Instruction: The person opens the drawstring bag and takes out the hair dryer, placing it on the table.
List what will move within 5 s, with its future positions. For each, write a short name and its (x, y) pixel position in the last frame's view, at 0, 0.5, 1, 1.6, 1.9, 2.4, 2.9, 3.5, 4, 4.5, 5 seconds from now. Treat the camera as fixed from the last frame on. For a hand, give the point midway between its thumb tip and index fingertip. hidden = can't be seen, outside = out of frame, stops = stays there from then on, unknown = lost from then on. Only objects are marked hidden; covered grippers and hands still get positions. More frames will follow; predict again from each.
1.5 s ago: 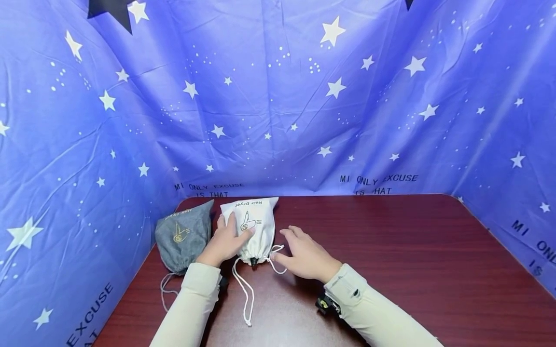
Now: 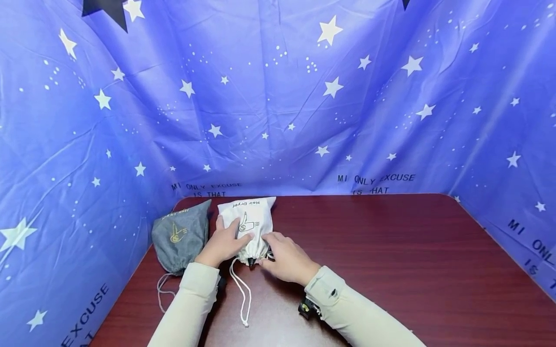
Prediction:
white drawstring bag: (248, 227) (249, 227) (251, 228) (253, 231) (255, 232) (258, 233) (263, 236) (270, 240) (273, 242) (277, 245) (281, 247)
pink hair dryer with black cord: (251, 262) (252, 262) (254, 265) (256, 267) (258, 268) (261, 271) (266, 275) (272, 279) (276, 282) (280, 285) (283, 289)
left hand: (251, 226) (252, 227) (255, 228) (258, 231) (259, 231) (263, 234) (268, 237) (274, 241) (279, 242) (282, 245) (287, 247)
right hand: (268, 249) (269, 250) (271, 253) (275, 256) (277, 258) (281, 261) (287, 266) (294, 272) (298, 276) (303, 279) (307, 284)

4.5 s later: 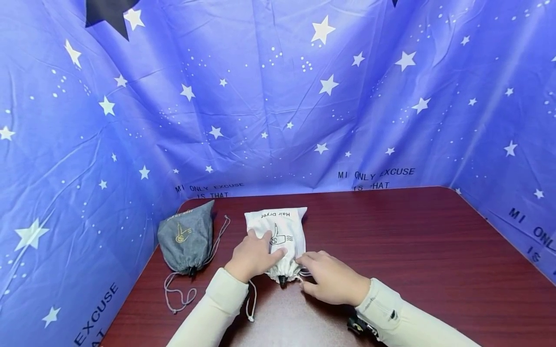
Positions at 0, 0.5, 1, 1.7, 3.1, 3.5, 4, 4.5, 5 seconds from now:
white drawstring bag: (279, 241) (283, 243) (287, 246) (291, 249) (300, 255) stops
pink hair dryer with black cord: (282, 280) (286, 284) (291, 287) (294, 291) (304, 302) stops
left hand: (284, 242) (288, 243) (292, 246) (297, 250) (302, 262) (295, 285) (304, 297) (302, 293) (302, 291)
right hand: (305, 274) (310, 278) (315, 281) (322, 290) (327, 296) stops

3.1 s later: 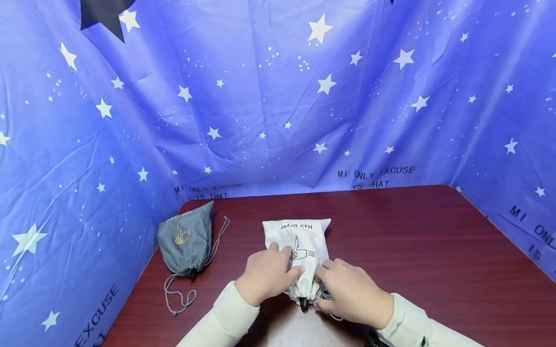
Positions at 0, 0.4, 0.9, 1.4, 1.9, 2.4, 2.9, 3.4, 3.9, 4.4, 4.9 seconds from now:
white drawstring bag: (299, 255) (299, 255) (299, 255) (299, 255) (299, 253) (298, 248) (299, 243) stops
pink hair dryer with black cord: (303, 303) (303, 302) (304, 304) (304, 303) (304, 301) (304, 293) (305, 281) (305, 274) stops
left hand: (301, 262) (294, 286) (303, 298) (301, 294) (301, 292) (301, 287) (300, 276) (301, 266) stops
right hand: (326, 296) (327, 295) (324, 298) (323, 297) (324, 295) (324, 288) (324, 277) (324, 271) stops

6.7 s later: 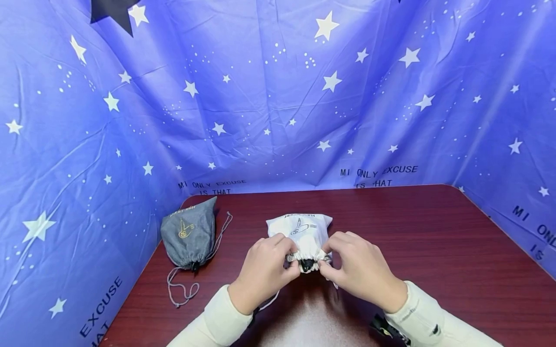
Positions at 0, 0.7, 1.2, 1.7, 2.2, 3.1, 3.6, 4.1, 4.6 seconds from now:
left hand: (300, 259) (298, 257) (296, 256) (295, 255) (294, 255) (292, 252) (291, 251) stops
right hand: (332, 262) (332, 259) (333, 258) (334, 257) (334, 255) (336, 253) (337, 252) stops

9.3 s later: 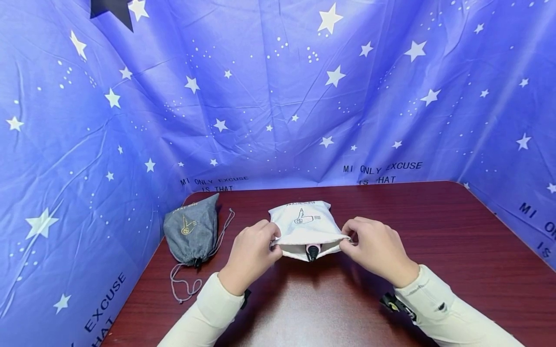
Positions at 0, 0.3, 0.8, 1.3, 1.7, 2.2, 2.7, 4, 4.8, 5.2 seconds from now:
pink hair dryer with black cord: (313, 251) (313, 251) (312, 251) (311, 255) (311, 260) (312, 264) stops
left hand: (282, 243) (282, 244) (283, 246) (282, 251) (282, 259) (281, 265) (278, 266) (288, 242) (295, 201) (293, 199)
right hand: (353, 241) (354, 239) (354, 240) (352, 243) (352, 245) (352, 248) (351, 252) (337, 277) (324, 278) (326, 276)

